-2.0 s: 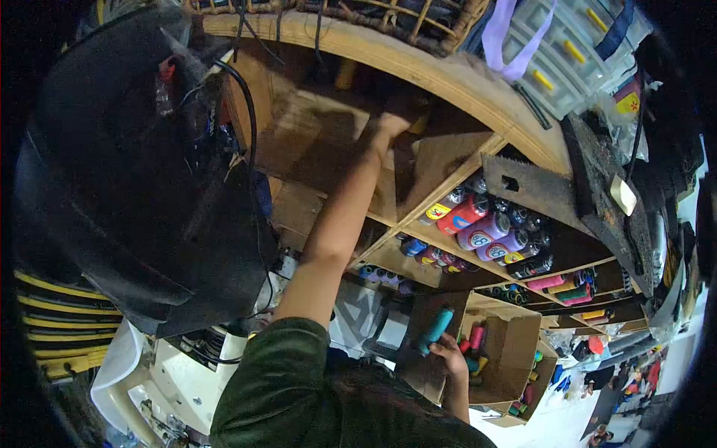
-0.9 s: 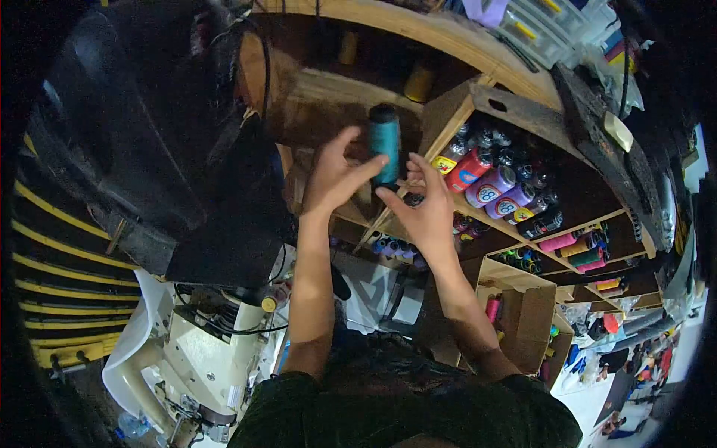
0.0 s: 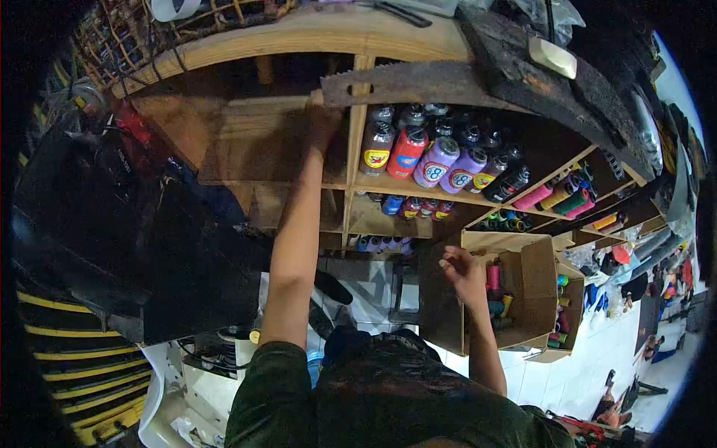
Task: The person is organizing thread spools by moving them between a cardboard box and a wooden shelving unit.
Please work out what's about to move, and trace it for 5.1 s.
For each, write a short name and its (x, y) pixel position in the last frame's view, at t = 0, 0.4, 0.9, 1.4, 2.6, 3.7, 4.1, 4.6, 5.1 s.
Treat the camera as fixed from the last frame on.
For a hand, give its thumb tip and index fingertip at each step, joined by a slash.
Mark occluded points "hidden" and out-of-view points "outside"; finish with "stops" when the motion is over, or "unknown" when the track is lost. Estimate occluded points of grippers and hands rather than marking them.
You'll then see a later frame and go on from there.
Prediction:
green thread spool: hidden (470, 275) (470, 275) (470, 270) (507, 279) hidden hidden (315, 78) (315, 78)
pink thread spool: (493, 277) (493, 277) (493, 277) (493, 277) (491, 273) (412, 275) (403, 270) (359, 260) (270, 151)
left hand: (345, 100)/(331, 96) (309, 167)/(315, 164) (500, 303)/(503, 298) (496, 288)/(493, 285) (515, 283)/(499, 264) (303, 75)/(282, 61) (318, 66)/(299, 48) (302, 91)/(289, 81) (263, 171)/(250, 141)
right hand: (443, 263)/(449, 250) (505, 269)/(503, 265) (479, 279)/(485, 276) (470, 280)/(471, 283) (489, 277)/(499, 278) (427, 272)/(424, 244) (417, 268)/(417, 242) (368, 259)/(376, 230) (265, 169)/(277, 126)

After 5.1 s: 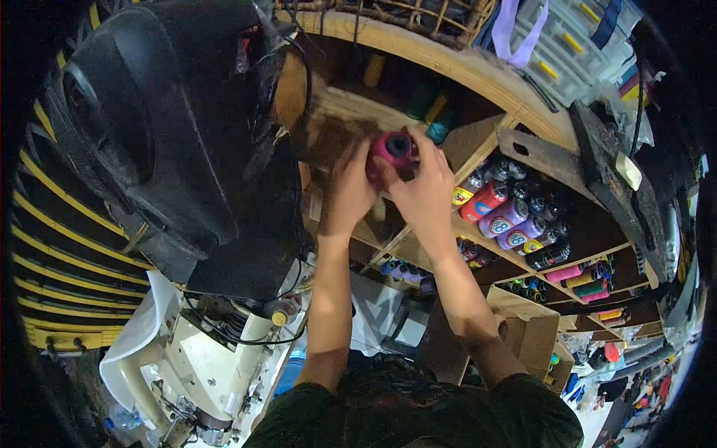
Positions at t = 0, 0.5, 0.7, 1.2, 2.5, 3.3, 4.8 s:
pink thread spool: (391, 153) (395, 92) (394, 92) (396, 93) hidden hidden (399, 93)
blue thread spool: hidden hidden hidden hidden (484, 362) (514, 334) (370, 77)
yellow thread spool: (497, 365) (497, 365) (497, 365) (497, 365) (497, 365) hidden (455, 306)
left hand: (372, 168)/(374, 135) (397, 92)/(386, 75) (396, 94)/(388, 79) (388, 92)/(385, 85) (512, 335)/(512, 333) (515, 328)/(505, 328) (365, 83)/(357, 83)
right hand: (385, 168)/(413, 136) (432, 249)/(443, 224) (443, 263)/(452, 241) (459, 294)/(468, 276) (465, 361)/(475, 358) (494, 355)/(498, 358) (476, 315)/(454, 303)

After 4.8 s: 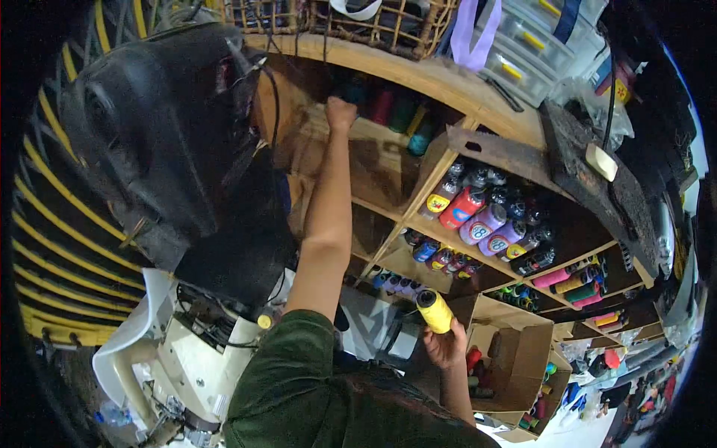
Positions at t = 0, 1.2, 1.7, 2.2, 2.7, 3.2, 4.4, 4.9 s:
yellow thread spool: (435, 311) (470, 254) (500, 270) (475, 265) (363, 150) (341, 91) hidden hidden
left hand: (350, 99)/(343, 99) (441, 243)/(444, 229) (481, 284)/(481, 278) (484, 280)/(475, 276) (375, 166)/(359, 156) (340, 93)/(335, 85) (494, 352)/(497, 353) (491, 357)/(492, 354)
right hand: (456, 320)/(434, 309) (493, 270)/(462, 266) (516, 297)/(503, 276) (473, 290)/(503, 277) (410, 264)/(432, 241) (426, 308)/(436, 287) (479, 375)/(478, 380) (467, 366)/(467, 376)

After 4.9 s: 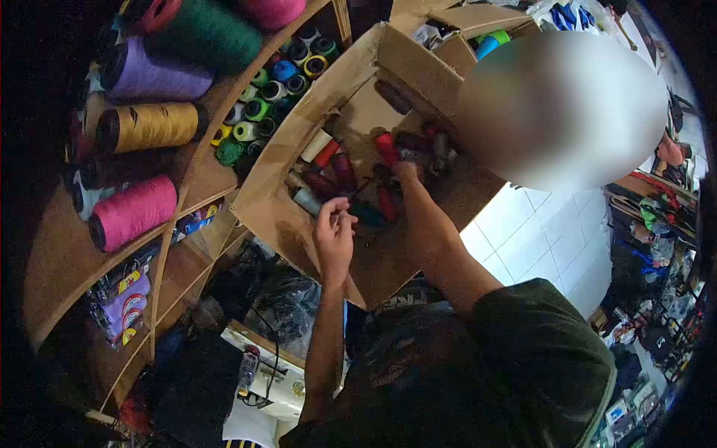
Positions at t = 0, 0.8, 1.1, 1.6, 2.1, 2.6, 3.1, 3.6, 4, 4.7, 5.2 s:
pale blue-grey thread spool: (389, 175) (333, 194) (292, 234) (155, 384) (103, 333) (101, 332) stops
grey-green thread spool: (440, 147) (407, 143) (386, 149) (232, 347) (218, 372) (204, 360) (194, 374) (155, 420) (98, 335) (100, 318) hidden
left hand: (345, 213)/(345, 203) (325, 209)/(305, 192) (273, 265)/(249, 251) (149, 402)/(139, 401) (97, 339)/(96, 340) (88, 322)/(85, 325) (101, 343)/(98, 344) (165, 395)/(149, 389) (105, 312)/(98, 314) (101, 298)/(93, 295) (221, 334)/(221, 336)
right hand: (391, 163)/(412, 162) (399, 139)/(408, 133) (383, 135)/(395, 126) (234, 340)/(210, 307) (223, 365)/(205, 348) (210, 355)/(192, 339) (200, 366)/(180, 353) (160, 404)/(134, 399) (180, 381)/(153, 370) (205, 347)/(184, 333) (348, 162)/(348, 153)

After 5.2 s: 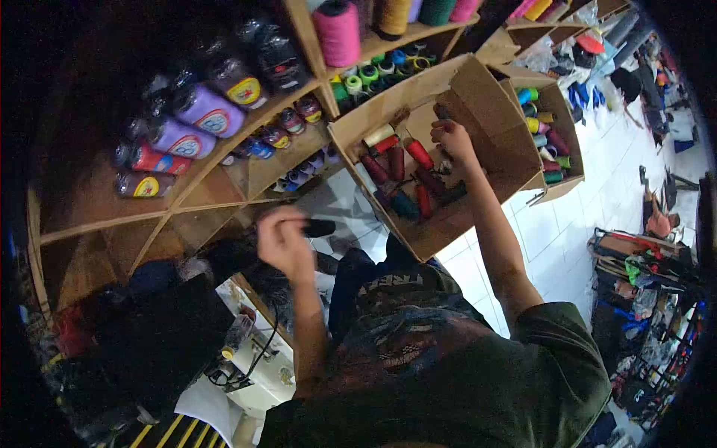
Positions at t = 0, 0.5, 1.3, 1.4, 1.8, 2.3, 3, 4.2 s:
maroon thread spool: (395, 162) (396, 156) (417, 158) (418, 155) (337, 198) (99, 272) (96, 191) (96, 189)
red thread spool: (418, 152) (418, 152) (416, 148) (415, 154) (420, 150) (355, 155) (259, 214) (90, 200)
left hand: (285, 219)/(290, 215) (411, 167)/(411, 160) (420, 164)/(408, 143) (422, 163)/(407, 142) (328, 210)/(293, 192) (90, 274)/(78, 285) (90, 172)/(75, 175) (89, 210)/(78, 213)
right hand: (434, 129)/(432, 126) (388, 162)/(403, 162) (417, 150)/(430, 149) (418, 161)/(428, 158) (421, 148)/(433, 147) (364, 162)/(358, 133) (249, 233)/(238, 202) (179, 271)/(172, 248)

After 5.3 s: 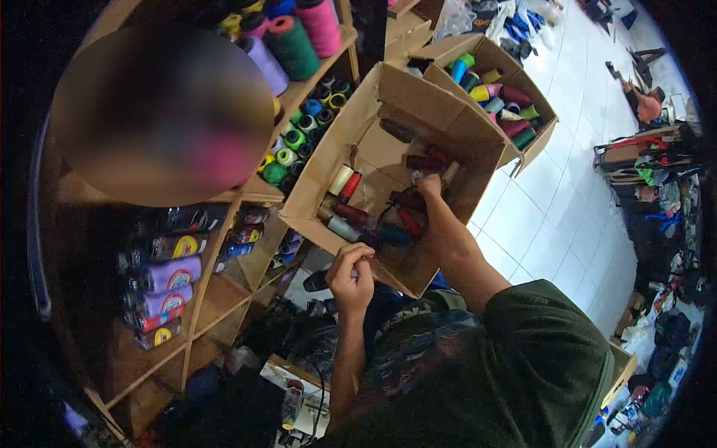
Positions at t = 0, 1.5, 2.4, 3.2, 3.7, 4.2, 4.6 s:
dark grey thread spool: hidden (367, 197) (187, 402) (122, 343) (124, 339) (125, 345) hidden
dark red thread spool: (422, 164) hidden (299, 267) (274, 318) (275, 324) (233, 361) (138, 390)
left hand: (359, 253)/(366, 251) (381, 206)/(365, 206) (193, 392)/(191, 395) (127, 337)/(124, 344) (132, 337)/(131, 342) (133, 347)/(129, 351) (162, 379)/(158, 380)
right hand: (416, 179)/(423, 179) (415, 167)/(417, 159) (296, 286)/(284, 272) (259, 343)/(250, 325) (259, 348)/(253, 333) (222, 391)/(205, 374) (139, 405)/(126, 393)

